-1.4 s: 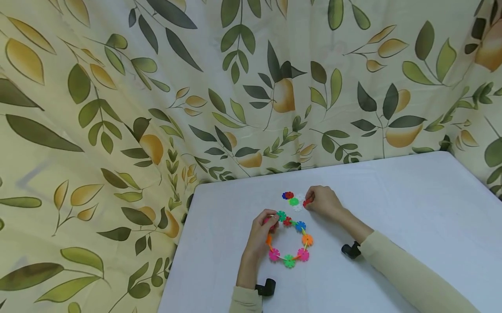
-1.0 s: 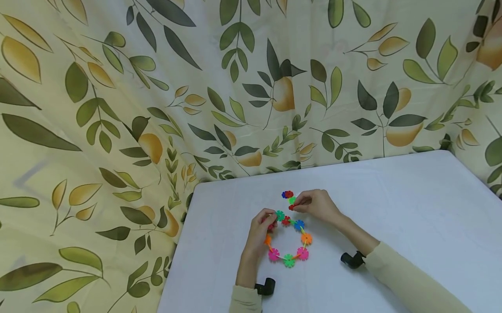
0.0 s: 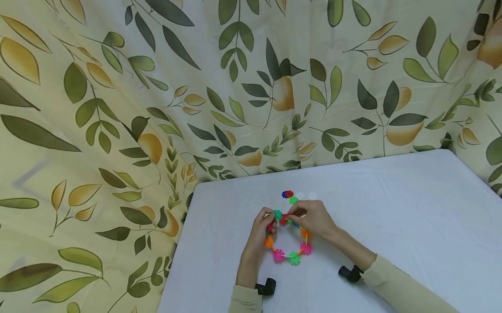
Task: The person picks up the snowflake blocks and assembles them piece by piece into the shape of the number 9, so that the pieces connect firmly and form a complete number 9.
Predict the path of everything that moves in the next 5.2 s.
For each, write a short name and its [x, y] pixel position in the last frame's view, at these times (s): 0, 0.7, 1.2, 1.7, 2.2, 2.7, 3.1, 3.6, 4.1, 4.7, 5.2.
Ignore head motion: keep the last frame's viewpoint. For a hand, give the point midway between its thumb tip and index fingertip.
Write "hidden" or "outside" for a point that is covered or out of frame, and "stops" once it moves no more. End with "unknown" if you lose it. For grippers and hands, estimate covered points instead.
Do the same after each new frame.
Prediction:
right hand: [297, 217] [294, 218] [295, 220] [298, 216] [300, 215] [303, 214] [302, 211] [300, 211] [299, 212] [309, 199] [307, 205]

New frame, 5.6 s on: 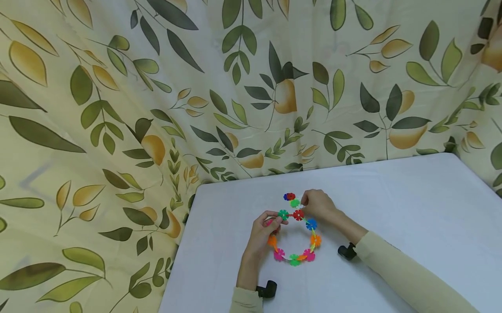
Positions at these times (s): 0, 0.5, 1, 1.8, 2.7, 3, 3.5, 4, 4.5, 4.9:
white snowflake block: hidden [295, 201] [284, 204] [285, 209] [282, 209] [280, 210] [283, 209] [277, 211] stops
light green snowflake block: [295, 203] [295, 203] [295, 203] [295, 203] [295, 203] [295, 203] [295, 203] [295, 203] [291, 202] [280, 199]
right hand: [310, 208] [303, 198] [294, 200] [291, 204] [289, 206] [289, 207] [292, 197] [303, 202] [302, 202] [290, 196]

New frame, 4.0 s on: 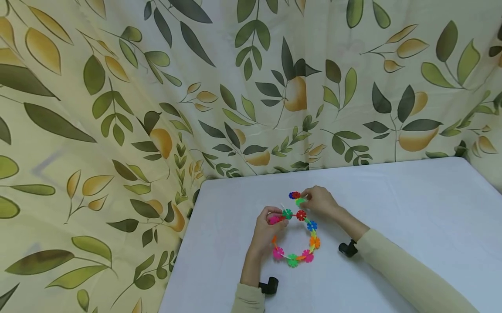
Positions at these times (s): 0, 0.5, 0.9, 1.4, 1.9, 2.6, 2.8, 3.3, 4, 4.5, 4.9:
multicolored snowflake block ring: [296, 238] [295, 238] [296, 239] [296, 239] [295, 241] [293, 245] stops
red snowflake block: [294, 215] [293, 215] [294, 216] [297, 217] [296, 219] [297, 223] stops
white snowflake block: [283, 209] [283, 210] [284, 209] [286, 209] [285, 210] [286, 215] stops
light green snowflake block: [300, 201] [297, 200] [287, 196] [281, 199] [281, 202] [281, 207] stops
right hand: [309, 201] [308, 201] [297, 195] [291, 196] [291, 199] [290, 204] [289, 205] [289, 207] [290, 207] [310, 193] [314, 198]

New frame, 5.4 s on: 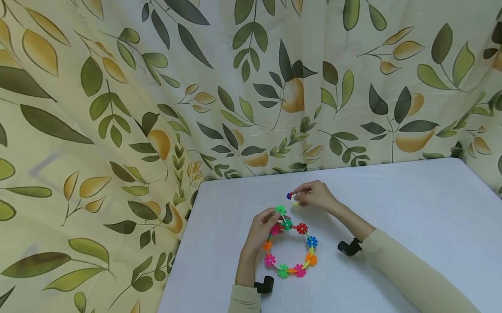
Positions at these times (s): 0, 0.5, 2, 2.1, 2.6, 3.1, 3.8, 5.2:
white snowflake block: [295, 197] [285, 200] stops
left hand: [291, 213] [291, 212] [294, 212] [293, 212] [295, 211] [295, 211] [297, 213] [298, 204]
right hand: [303, 196] [292, 197] [295, 201] [294, 202] [296, 202] [296, 202] [298, 201] [316, 194]

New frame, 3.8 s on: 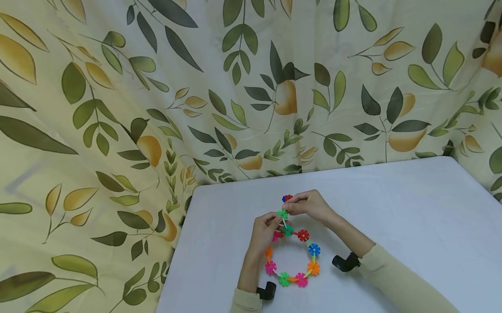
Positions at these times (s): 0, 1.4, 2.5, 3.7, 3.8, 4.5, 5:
white snowflake block: hidden [304, 199] [287, 199] [287, 203] stops
right hand: [294, 204] [312, 197] [298, 195] [294, 198] [298, 198] stops

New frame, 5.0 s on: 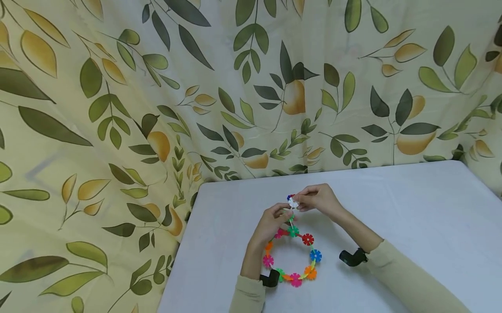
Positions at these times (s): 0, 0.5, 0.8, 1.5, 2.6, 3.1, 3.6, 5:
white snowflake block: [292, 224] [289, 222] [288, 222] [285, 223] [281, 224] [283, 225] stops
light green snowflake block: [291, 218] [287, 215] [286, 214] [284, 215] [278, 217] [279, 218] stops
white snowflake block: [292, 210] [288, 208] [288, 207] [285, 208] [280, 209] [281, 211] stops
white snowflake block: [293, 203] [290, 200] [291, 199] [288, 201] [282, 201] [284, 203] stops
left hand: [301, 209] [298, 205] [297, 203] [293, 204] [289, 203] [292, 204] stops
right hand: [304, 197] [305, 206] [305, 207] [306, 207] [302, 196] [300, 200] [302, 203] [306, 196]

